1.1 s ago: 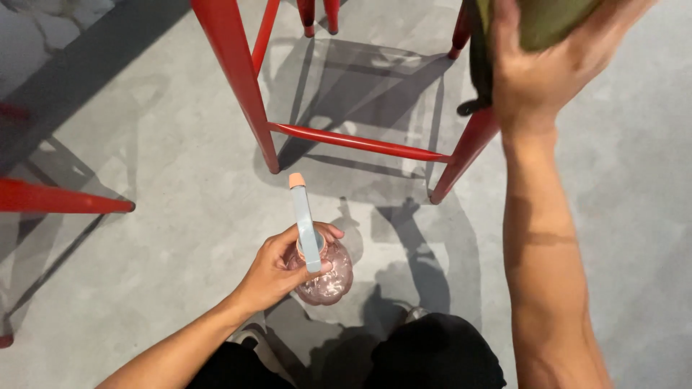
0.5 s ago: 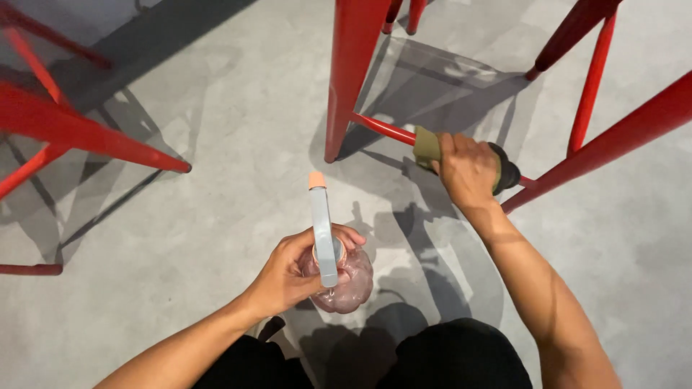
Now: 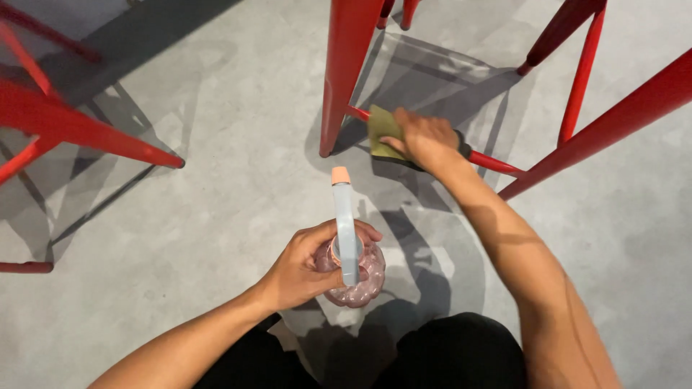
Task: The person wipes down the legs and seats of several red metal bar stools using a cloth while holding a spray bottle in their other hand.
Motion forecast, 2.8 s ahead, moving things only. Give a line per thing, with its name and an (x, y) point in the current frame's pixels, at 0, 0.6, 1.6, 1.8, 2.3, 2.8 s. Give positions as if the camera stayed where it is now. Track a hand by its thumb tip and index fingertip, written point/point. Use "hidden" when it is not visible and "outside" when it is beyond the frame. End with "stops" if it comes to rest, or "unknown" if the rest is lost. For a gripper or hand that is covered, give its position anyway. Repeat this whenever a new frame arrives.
pink spray bottle with grey trigger head: (349, 257) (348, 260) (376, 255) (378, 256) (381, 256) (381, 270)
olive green cleaning cloth: (409, 138) (377, 127) (604, 57) (545, 144) (600, 110) (619, 83)
left hand: (357, 277)/(365, 245) (360, 278)/(373, 245) (385, 270)/(386, 249) (385, 267)/(381, 253) (388, 272)/(388, 255) (393, 278)/(403, 251)
right hand: (385, 143)/(406, 124) (349, 124)/(374, 112) (626, 43)/outside (525, 145)/(595, 139) (593, 125)/(640, 112) (626, 82)/(679, 59)

